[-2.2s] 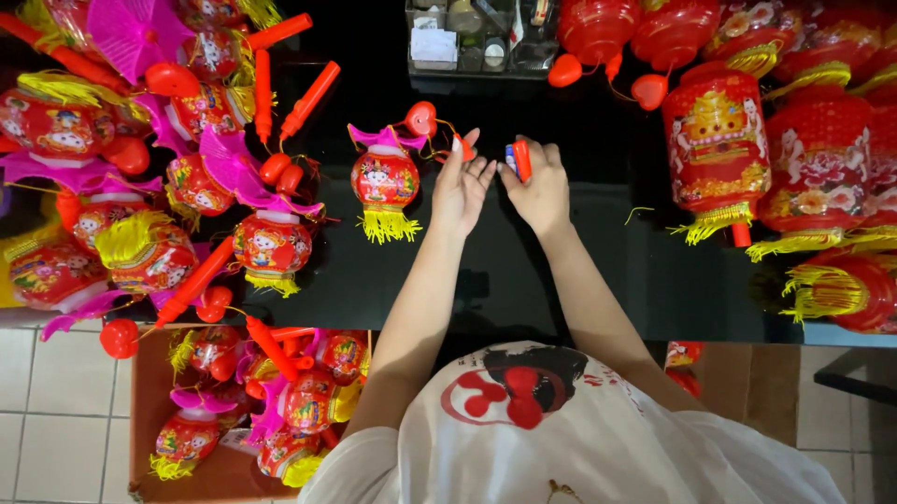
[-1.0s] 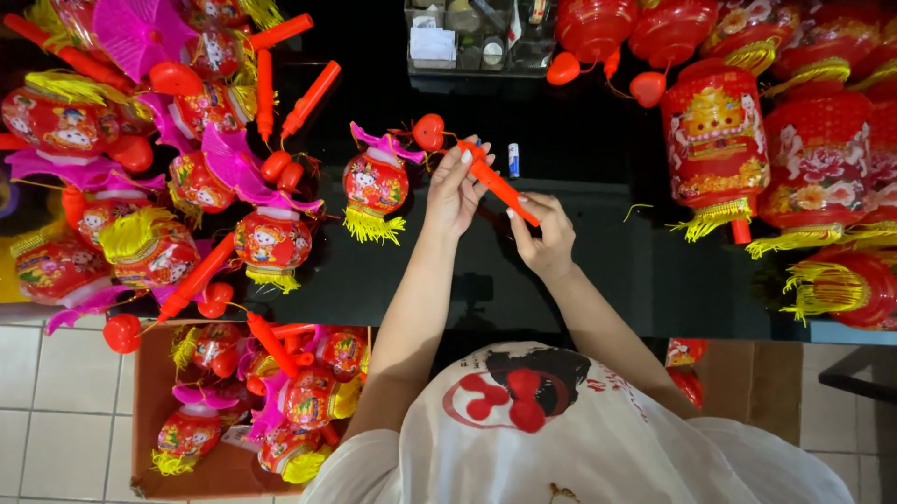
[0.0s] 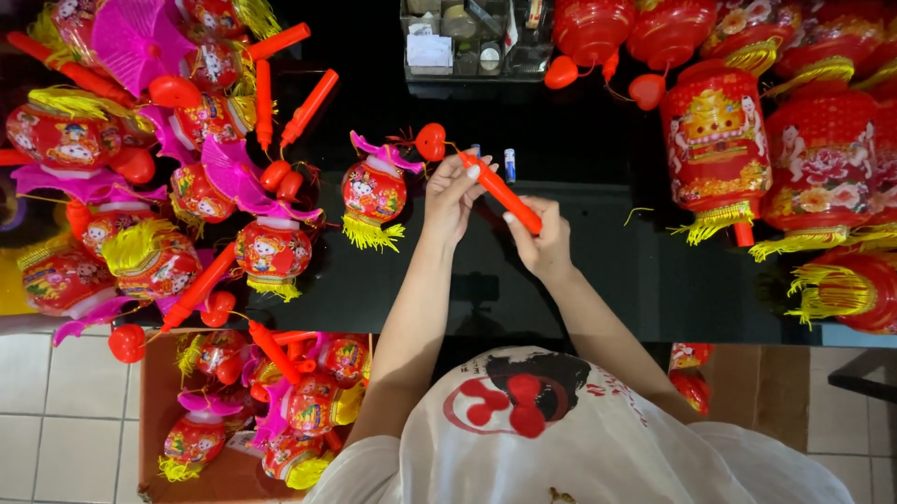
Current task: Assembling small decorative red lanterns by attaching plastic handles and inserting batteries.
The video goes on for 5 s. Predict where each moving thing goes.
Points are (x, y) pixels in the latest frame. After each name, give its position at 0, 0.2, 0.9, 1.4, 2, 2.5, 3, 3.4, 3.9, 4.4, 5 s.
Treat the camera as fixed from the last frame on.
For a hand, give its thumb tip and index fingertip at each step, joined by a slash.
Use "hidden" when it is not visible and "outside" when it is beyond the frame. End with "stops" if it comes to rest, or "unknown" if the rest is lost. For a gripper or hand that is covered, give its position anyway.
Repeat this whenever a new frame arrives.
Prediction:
small red lantern with pink roof: (373, 192) (374, 191) (374, 193) (375, 191) (377, 199) (439, 258) (349, 326) (285, 368) (294, 409) stops
red plastic handle tube: (509, 200) (504, 196) (506, 192) (510, 197) (523, 216) (539, 227) (359, 272) (275, 317) (297, 344) stops
small red lantern with pink roof and side tassels: (273, 249) (273, 249) (273, 249) (273, 249) (273, 249) (273, 249) (273, 249) (273, 249) (273, 249) (282, 250) (274, 299)
left hand: (478, 169)/(475, 150) (487, 176)/(484, 153) (490, 178)/(488, 153) (493, 180)/(491, 156) (488, 267)/(491, 238) (473, 297)/(424, 239) (349, 331)/(326, 310) (292, 372)/(258, 389) (296, 370)/(231, 417) (316, 259)/(238, 250) (318, 325)/(175, 287)
right hand: (507, 215)/(521, 203) (519, 212)/(522, 205) (524, 207)/(517, 198) (516, 210)/(515, 199) (529, 228)/(526, 214) (550, 239)/(524, 224) (384, 291)/(376, 276) (316, 331)/(288, 311) (353, 360)/(334, 357) (517, 284)/(517, 265) (500, 279)/(522, 226)

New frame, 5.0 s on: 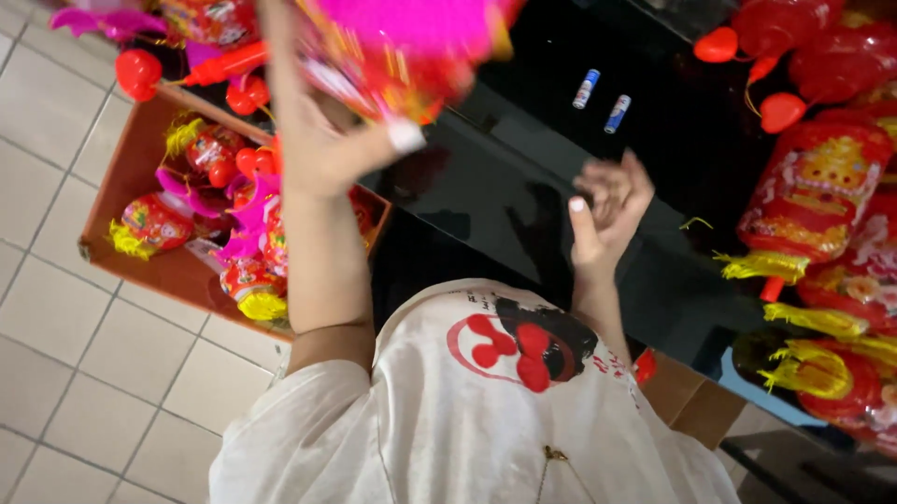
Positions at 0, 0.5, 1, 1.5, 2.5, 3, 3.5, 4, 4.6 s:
small red lantern with pink roof and side tassels: (392, 63) (570, 150) (622, 153) (632, 145) (642, 134) (615, 148) (626, 140) (632, 145) (642, 155)
left hand: (411, 128)/outside (553, 210)/(556, 99) (563, 167)/(554, 76) (557, 111)/(564, 77) (555, 151)/(537, 134) (565, 191)/(546, 133) (557, 168)/(573, 160) (552, 139)/(565, 123) (564, 154)/(565, 79)
right hand: (576, 199)/(631, 156) (596, 218)/(717, 105) (587, 195)/(635, 128) (595, 188)/(688, 120) (604, 166)/(690, 123) (577, 179)/(663, 133) (610, 172)/(696, 142) (594, 173)/(669, 141) (643, 188)/(687, 145)

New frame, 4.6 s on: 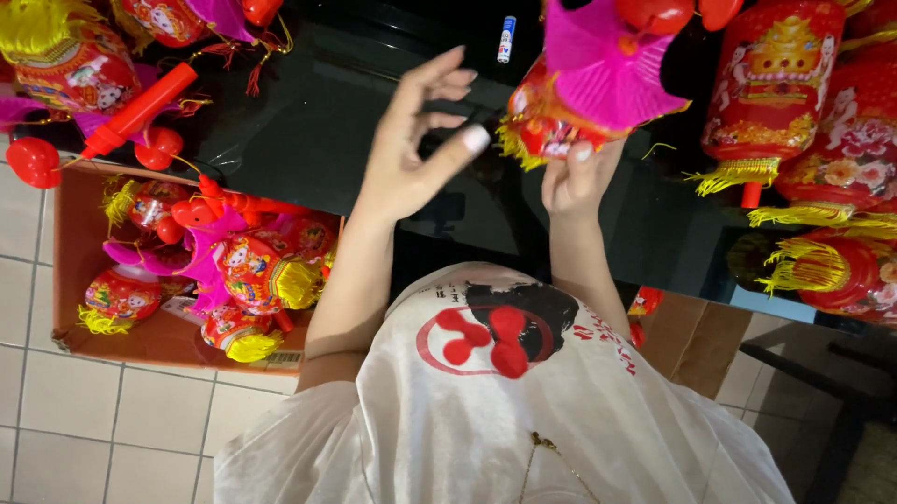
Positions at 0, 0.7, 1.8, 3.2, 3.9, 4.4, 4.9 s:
small red lantern with pink roof and side tassels: (568, 109) (565, 116) (458, 81) (470, 71) (489, 83) (483, 79) (489, 85)
red plastic handle tube: hidden hidden (516, 140) (497, 123) (545, 95) (574, 117) (533, 125)
left hand: (480, 135)/(457, 54) (500, 173)/(462, 78) (427, 89)/(454, 76) (437, 77)/(481, 55) (481, 110)/(487, 79) (452, 88)/(473, 50) (462, 99)/(493, 60)
right hand: (579, 143)/(613, 85) (558, 164)/(603, 112) (558, 116)/(590, 70) (484, 132)/(490, 117) (497, 129)/(499, 129) (531, 139)/(529, 109) (491, 158)/(477, 134)

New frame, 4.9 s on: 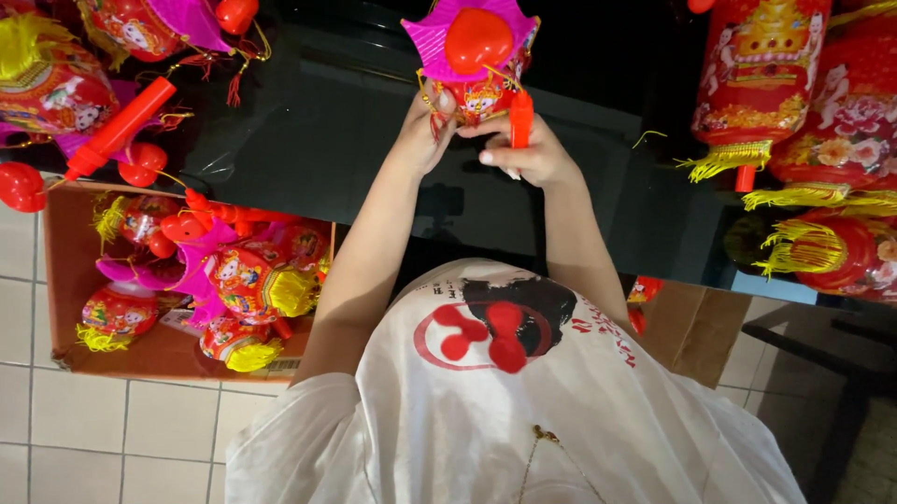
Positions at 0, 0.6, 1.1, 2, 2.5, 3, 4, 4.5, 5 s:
small red lantern with pink roof and side tassels: (474, 84) (468, 77) (478, 101) (465, 82) (483, 100) (468, 85) (501, 167) (471, 93) (476, 95)
red plastic handle tube: (521, 122) (535, 140) (539, 141) (521, 150) (541, 140) (549, 131) (637, 52) (585, 98) (586, 100)
left hand: (447, 101)/(476, 59) (430, 79)/(467, 55) (454, 118)/(474, 70) (425, 84)/(463, 58) (441, 111)/(483, 79) (438, 90)/(465, 51) (456, 171)/(508, 112) (445, 97)/(463, 65) (456, 109)/(468, 71)
right hand: (481, 158)/(465, 134) (497, 162)/(483, 159) (488, 154)/(481, 142) (482, 174)/(465, 168) (492, 162)/(477, 152) (515, 148)/(502, 142) (663, 57)/(598, 45) (604, 91)/(564, 102) (604, 97)/(566, 105)

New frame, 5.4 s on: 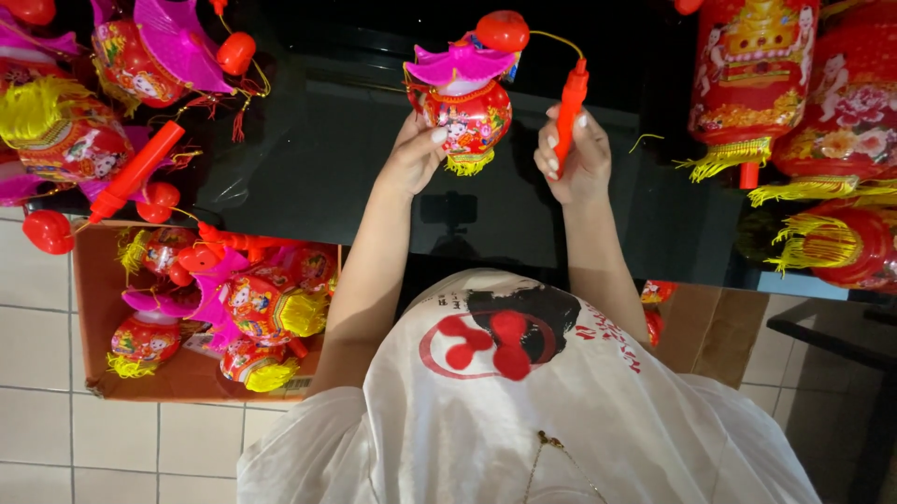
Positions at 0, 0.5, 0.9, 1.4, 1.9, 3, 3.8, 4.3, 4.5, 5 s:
small red lantern with pink roof and side tassels: (467, 113) (464, 117) (416, 131) (426, 129) (402, 114) (377, 132) stops
red plastic handle tube: (568, 119) (550, 122) (532, 134) (536, 123) (524, 116) (527, 107) (521, 103) (536, 105) (535, 105) (555, 102)
left hand: (448, 131)/(454, 89) (460, 138)/(445, 91) (420, 131)/(378, 116) (525, 139)/(508, 101) (507, 88)/(517, 70) (483, 80)/(487, 61) (487, 85)/(489, 67) (484, 82)/(488, 64) (483, 79)/(487, 63) (470, 71)/(480, 64)
right hand: (579, 116)/(552, 113) (562, 112)/(539, 107) (539, 121)/(521, 115) (531, 136)/(537, 98) (537, 127)/(525, 105) (548, 126)/(538, 110) (567, 117)/(554, 107) (558, 124)/(566, 103) (559, 126)/(572, 100) (566, 121)/(581, 100)

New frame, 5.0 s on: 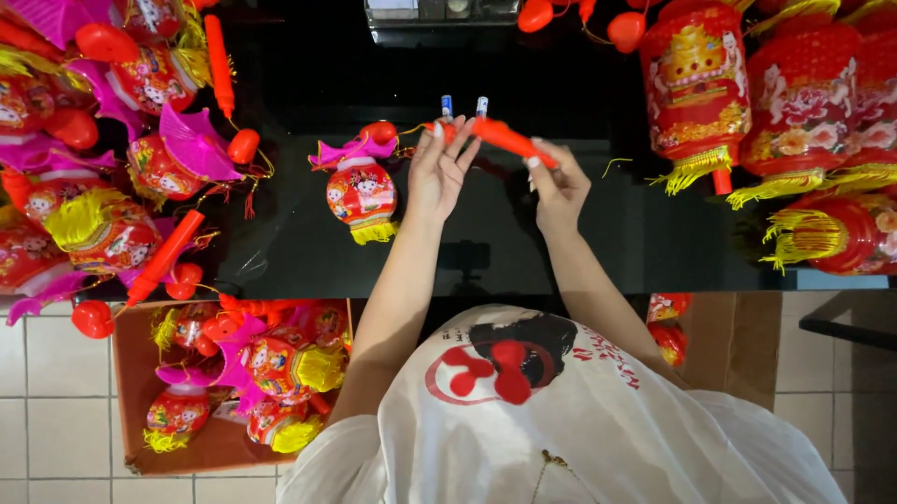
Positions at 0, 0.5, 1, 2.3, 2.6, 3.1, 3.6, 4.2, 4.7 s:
small red lantern with pink roof and side tassels: (362, 192) (355, 195) (341, 205) (343, 200) (328, 209) (328, 208) (332, 204) stops
red plastic handle tube: (514, 143) (450, 151) (452, 155) (482, 155) (465, 149) (469, 150) (483, 157) (485, 156) (490, 160)
blue and white battery: (447, 109) (447, 109) (447, 109) (447, 109) (445, 111) (498, 130) (514, 137) (524, 128) (524, 131)
left hand: (437, 129)/(445, 122) (435, 134)/(439, 134) (432, 138)/(443, 146) (465, 143)/(464, 150) (442, 141)/(447, 144) (448, 140)/(449, 144) (462, 142)/(462, 148) (468, 144)/(464, 149) (475, 147)/(469, 150)
right hand: (528, 158)/(536, 138) (473, 164)/(461, 161) (480, 120)/(486, 105) (520, 122)/(498, 111) (442, 112)/(461, 70) (502, 127)/(500, 103) (519, 136)/(523, 109) (535, 126)/(541, 103) (533, 124)/(538, 103)

